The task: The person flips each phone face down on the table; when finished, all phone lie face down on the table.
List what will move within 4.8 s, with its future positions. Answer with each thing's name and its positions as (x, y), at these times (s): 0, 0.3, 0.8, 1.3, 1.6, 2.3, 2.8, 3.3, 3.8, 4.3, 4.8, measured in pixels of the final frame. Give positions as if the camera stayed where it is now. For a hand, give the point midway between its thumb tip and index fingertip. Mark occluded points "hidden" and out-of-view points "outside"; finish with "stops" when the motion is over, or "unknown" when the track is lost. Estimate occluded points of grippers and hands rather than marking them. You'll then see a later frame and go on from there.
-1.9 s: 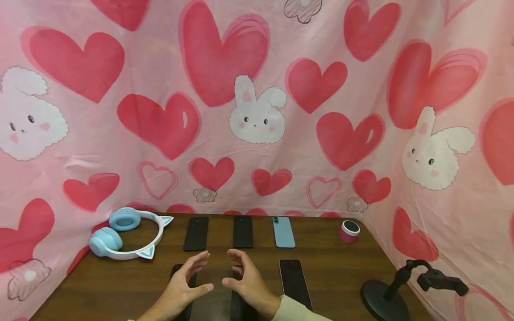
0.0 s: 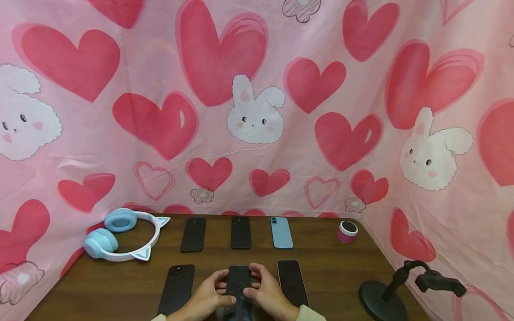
left hand: (230, 288) (230, 286) (228, 282) (229, 276) (232, 272) (233, 278) (235, 278) (234, 284) (231, 285) (231, 282) (227, 281)
right hand: (246, 281) (244, 281) (239, 283) (234, 283) (234, 279) (234, 276) (236, 276) (244, 273) (248, 279) stops

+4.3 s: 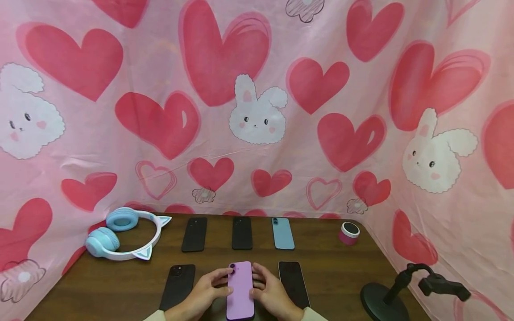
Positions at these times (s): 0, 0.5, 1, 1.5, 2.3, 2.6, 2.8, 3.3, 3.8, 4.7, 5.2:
left hand: (231, 282) (228, 281) (236, 278) (267, 276) (279, 286) (281, 285) (280, 284) (279, 280) (284, 274) (289, 277) (290, 279)
right hand: (250, 282) (247, 282) (253, 278) (289, 268) (298, 279) (297, 279) (297, 279) (294, 278) (292, 278) (288, 270) (291, 269)

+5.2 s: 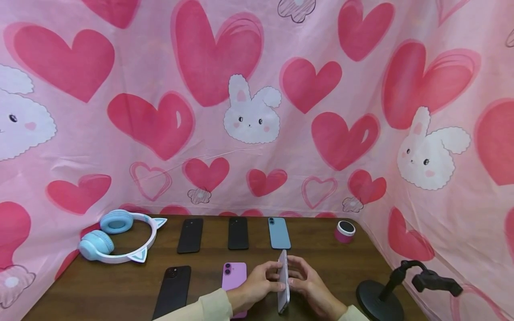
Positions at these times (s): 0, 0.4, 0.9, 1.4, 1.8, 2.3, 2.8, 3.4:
left hand: (285, 279) (283, 284) (282, 285) (278, 283) (278, 284) (277, 287) (277, 287) (275, 284)
right hand: (287, 269) (292, 270) (298, 276) (298, 280) stops

